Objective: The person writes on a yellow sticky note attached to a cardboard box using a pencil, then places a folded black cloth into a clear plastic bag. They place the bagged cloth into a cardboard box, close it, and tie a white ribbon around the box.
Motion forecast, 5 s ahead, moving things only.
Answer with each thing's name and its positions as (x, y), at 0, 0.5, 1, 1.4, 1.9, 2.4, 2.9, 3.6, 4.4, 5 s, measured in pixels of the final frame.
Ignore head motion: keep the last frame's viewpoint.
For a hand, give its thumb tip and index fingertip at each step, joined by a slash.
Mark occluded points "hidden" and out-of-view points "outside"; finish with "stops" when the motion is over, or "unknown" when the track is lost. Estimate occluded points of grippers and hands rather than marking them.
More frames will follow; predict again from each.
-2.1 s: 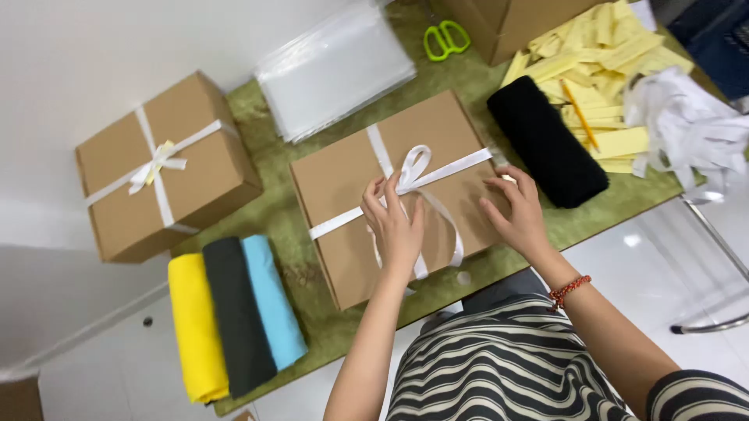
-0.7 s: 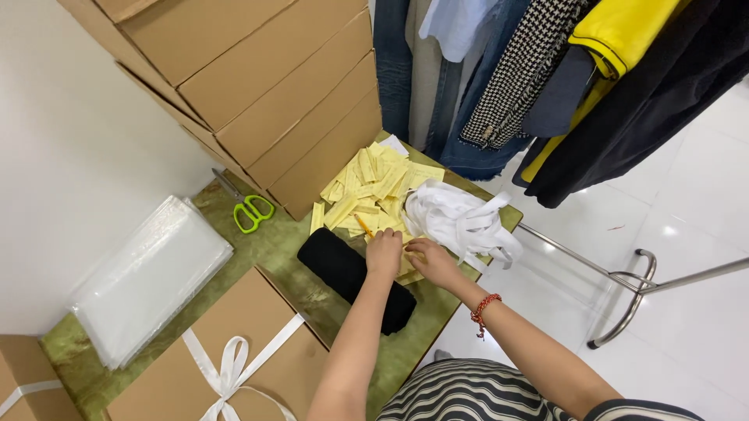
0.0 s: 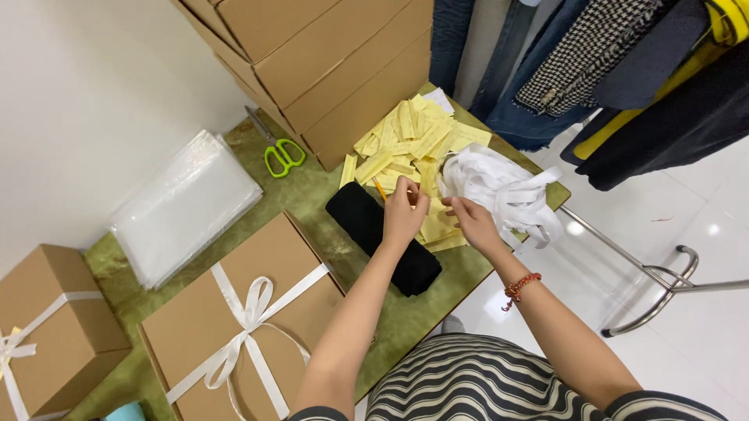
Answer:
yellow paper note strip: (412, 198) (345, 238) (302, 300) (305, 299) (312, 314) (296, 323) (293, 335) (273, 333) (285, 331) (284, 329)
orange pencil with eraser: (383, 193) (383, 193) (385, 196) (389, 206) (353, 247) (350, 330) (322, 298) (318, 317) (322, 311) (324, 314)
left hand: (423, 197)/(414, 195) (345, 244)/(341, 234) (301, 305)/(287, 290) (301, 314)/(288, 298) (297, 325)/(298, 317) (287, 341)/(280, 328) (295, 354)/(286, 345) (266, 367)/(267, 360) (277, 366)/(275, 357) (276, 365)/(275, 358)
right hand: (453, 197)/(442, 198) (409, 224)/(409, 219) (398, 213)/(412, 208) (399, 222)/(401, 222) (354, 265)/(354, 267) (319, 332)/(328, 329) (294, 303)/(295, 303) (283, 321)/(284, 315) (296, 327)/(295, 327) (298, 326)/(294, 326)

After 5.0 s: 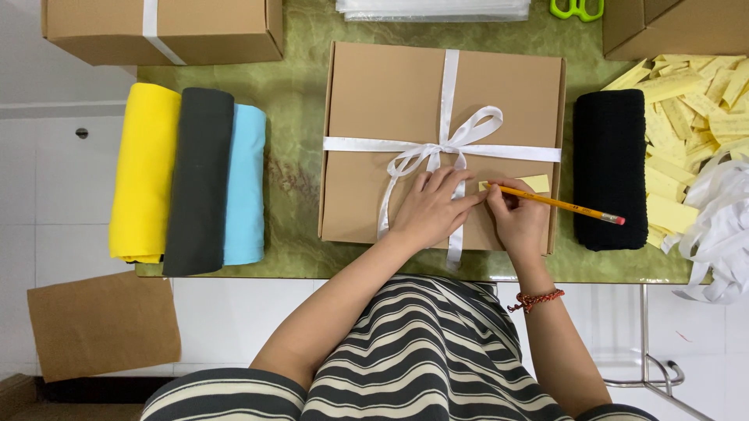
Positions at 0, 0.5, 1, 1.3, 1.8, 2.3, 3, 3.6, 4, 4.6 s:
orange pencil with eraser: (554, 202) (559, 203) (568, 207) (561, 207) (560, 207) (561, 206) (571, 202) (575, 206) stops

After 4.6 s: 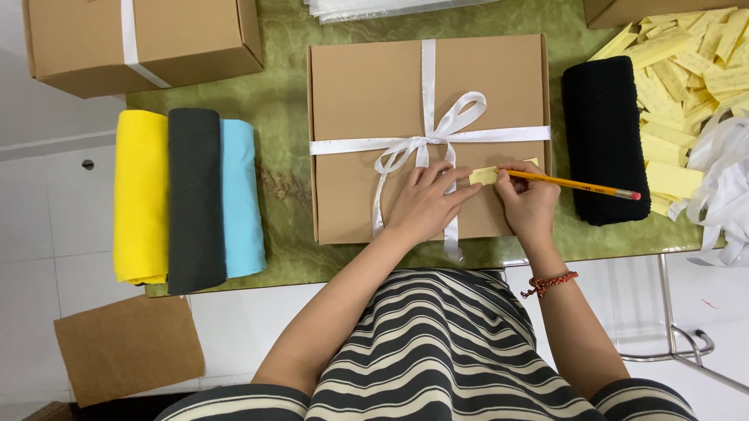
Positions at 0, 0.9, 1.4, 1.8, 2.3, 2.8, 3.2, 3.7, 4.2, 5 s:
right hand: (502, 174)/(499, 170) (504, 173)/(503, 169) (509, 172)/(506, 169) stops

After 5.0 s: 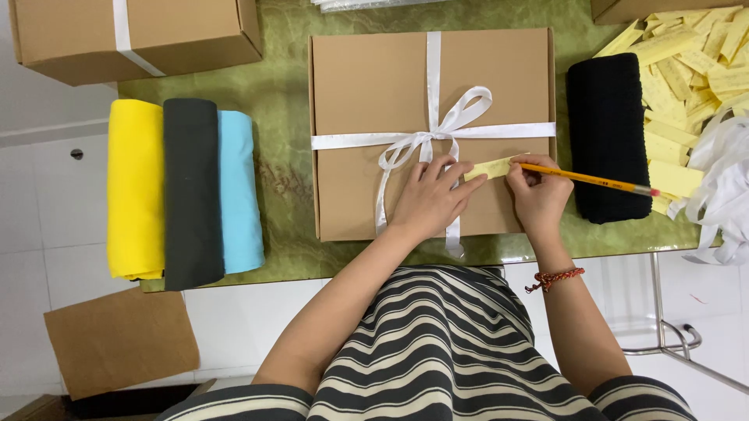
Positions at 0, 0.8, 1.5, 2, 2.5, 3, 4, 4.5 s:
orange pencil with eraser: (585, 178) (599, 183) (588, 176) (584, 180) (593, 174) (597, 175) (576, 186) (548, 175)
right hand: (515, 167)/(513, 164) (531, 159)/(529, 155) (519, 161)/(518, 157) (523, 159)/(521, 156) (525, 160)/(524, 157) (531, 158)/(530, 154) (504, 164)/(504, 158) (484, 174)/(482, 170)

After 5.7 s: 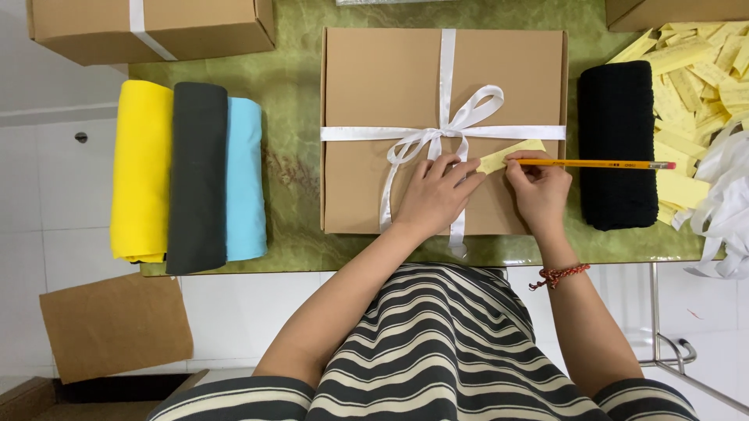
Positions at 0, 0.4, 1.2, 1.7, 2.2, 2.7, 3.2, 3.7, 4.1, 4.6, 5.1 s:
orange pencil with eraser: (590, 164) (572, 172) (579, 168) (593, 165) (585, 166) (586, 168) (586, 170) (590, 167) (585, 171) (611, 184) (605, 180)
right hand: (512, 162)/(508, 158) (503, 166)/(499, 163) (508, 166)/(505, 163) (515, 163)/(512, 157) (511, 165)/(508, 162) (514, 164)/(511, 160) (515, 162)/(512, 158) (518, 161)/(515, 157) (516, 161)/(512, 158) (541, 152)/(539, 143) (527, 159)/(526, 153)

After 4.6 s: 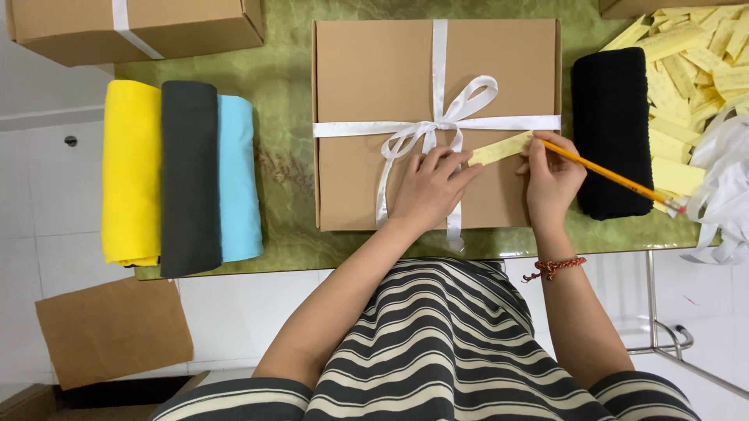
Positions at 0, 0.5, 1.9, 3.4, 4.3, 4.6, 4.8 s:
orange pencil with eraser: (606, 173) (600, 169) (606, 151) (578, 160) (585, 157) stops
right hand: (536, 143)/(534, 134) (522, 151)/(521, 144) (525, 142)/(523, 137) (508, 156)/(505, 153) (510, 155)/(509, 151) stops

